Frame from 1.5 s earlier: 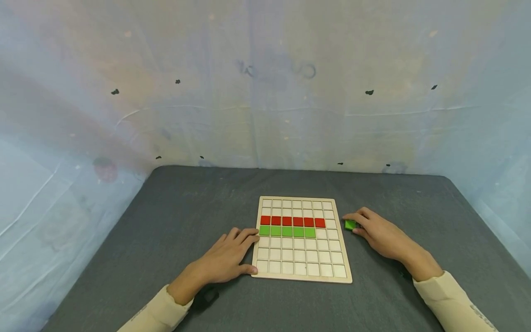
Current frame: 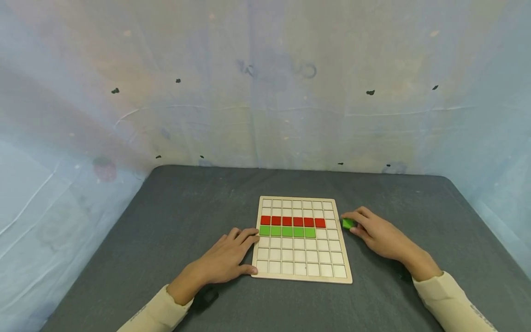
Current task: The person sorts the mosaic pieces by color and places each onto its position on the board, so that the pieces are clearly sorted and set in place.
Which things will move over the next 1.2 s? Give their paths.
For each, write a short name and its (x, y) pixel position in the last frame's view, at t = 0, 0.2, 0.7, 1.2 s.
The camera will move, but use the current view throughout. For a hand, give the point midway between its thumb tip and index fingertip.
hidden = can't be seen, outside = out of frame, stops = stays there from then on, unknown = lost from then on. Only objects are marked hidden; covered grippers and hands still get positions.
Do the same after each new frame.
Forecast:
green square mosaic tile: (348, 223) (343, 225) (337, 228) (326, 229)
right hand: (342, 225) (339, 227) (332, 229) (322, 231)

